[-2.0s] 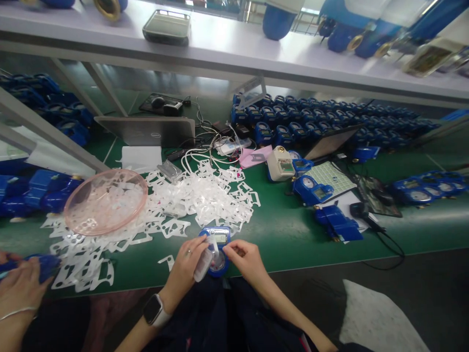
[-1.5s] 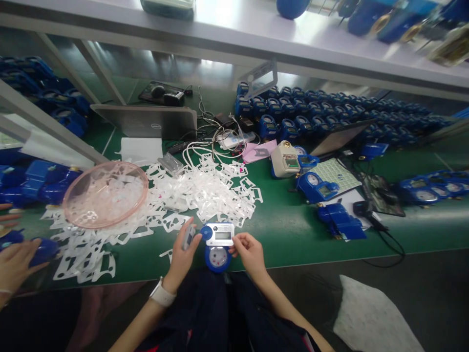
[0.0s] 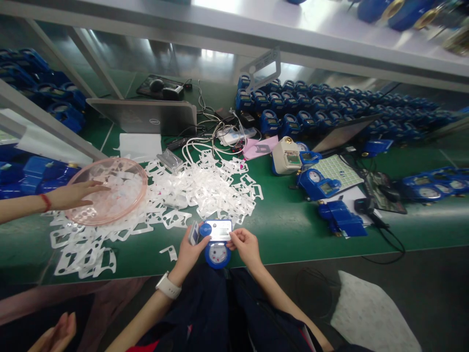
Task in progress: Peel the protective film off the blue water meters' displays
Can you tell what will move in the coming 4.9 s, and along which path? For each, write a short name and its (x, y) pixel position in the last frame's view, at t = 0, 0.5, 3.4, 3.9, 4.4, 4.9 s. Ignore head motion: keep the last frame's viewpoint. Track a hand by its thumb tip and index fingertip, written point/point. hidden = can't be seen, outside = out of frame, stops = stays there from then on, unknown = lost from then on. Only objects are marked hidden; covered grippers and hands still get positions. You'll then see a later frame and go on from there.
blue water meter: (218, 245) (218, 245) (35, 273) (35, 273) hidden hidden
blue water meter: (318, 183) (318, 183) (222, 243) (216, 245) stops
stack of white faceplate stickers: (194, 233) (195, 234) (179, 245) (202, 250) (202, 254) (207, 268)
white faceplate sticker: (220, 231) (221, 231) (52, 276) (52, 276) hidden hidden
left hand: (209, 235)/(202, 224) (209, 236)/(202, 225) (185, 237)/(186, 230) (212, 248)/(210, 236) (211, 251)/(209, 236) (207, 260)/(218, 261)
right hand: (230, 231)/(231, 237) (230, 230)/(231, 236) (228, 221)/(225, 221) (215, 235)/(215, 228) (212, 253)/(213, 239) (214, 270)/(207, 262)

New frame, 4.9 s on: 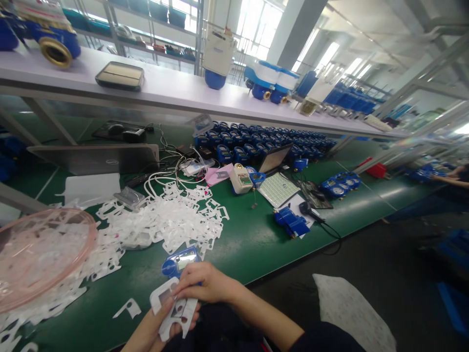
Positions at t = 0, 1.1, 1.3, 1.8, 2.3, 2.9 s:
stack of white faceplate stickers: (173, 306) (161, 292) (162, 292) (146, 280) (166, 295) (148, 275)
white faceplate sticker: hidden hidden hidden hidden (175, 274) (184, 263)
left hand: (173, 294)/(186, 294) (167, 281)/(175, 277) (166, 279)/(175, 276) (138, 271)/(150, 266) (176, 292)/(173, 275) (163, 266)/(161, 261)
right hand: (178, 299)/(171, 294) (170, 277)/(168, 277) (171, 278)/(166, 279) (168, 299)/(170, 298) (182, 273)/(186, 277) (193, 260)/(198, 264)

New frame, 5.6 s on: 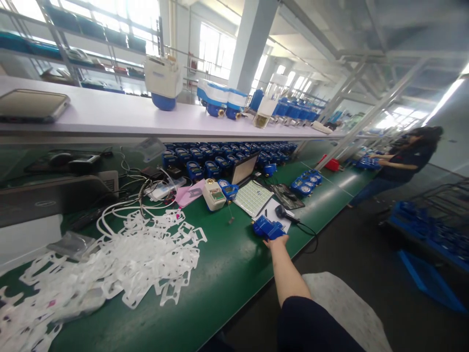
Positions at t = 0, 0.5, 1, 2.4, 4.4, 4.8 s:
blue water meter: (267, 229) (261, 236) (150, 333) outside outside outside
stack of white faceplate stickers: hidden hidden outside outside outside (102, 346)
white faceplate sticker: hidden hidden hidden hidden (163, 293) (145, 322)
right hand: (278, 224)/(265, 227) (272, 240)/(270, 240) (166, 302)/(160, 291) outside (173, 295)/(177, 296) (159, 313)/(167, 315)

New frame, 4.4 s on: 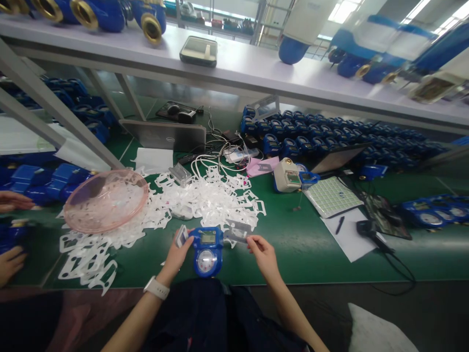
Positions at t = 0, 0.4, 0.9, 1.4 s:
blue water meter: (207, 250) (218, 254) stops
stack of white faceplate stickers: (182, 236) (197, 240) (193, 239) (198, 242)
white faceplate sticker: (237, 233) (224, 243) (220, 240) (221, 240)
left hand: (194, 235)/(191, 230) (209, 241)/(205, 233) (207, 240)/(204, 233) (210, 245)/(204, 234)
right hand: (247, 238)/(245, 240) (236, 244)/(236, 248) (229, 242)/(231, 248) (227, 242)/(230, 248)

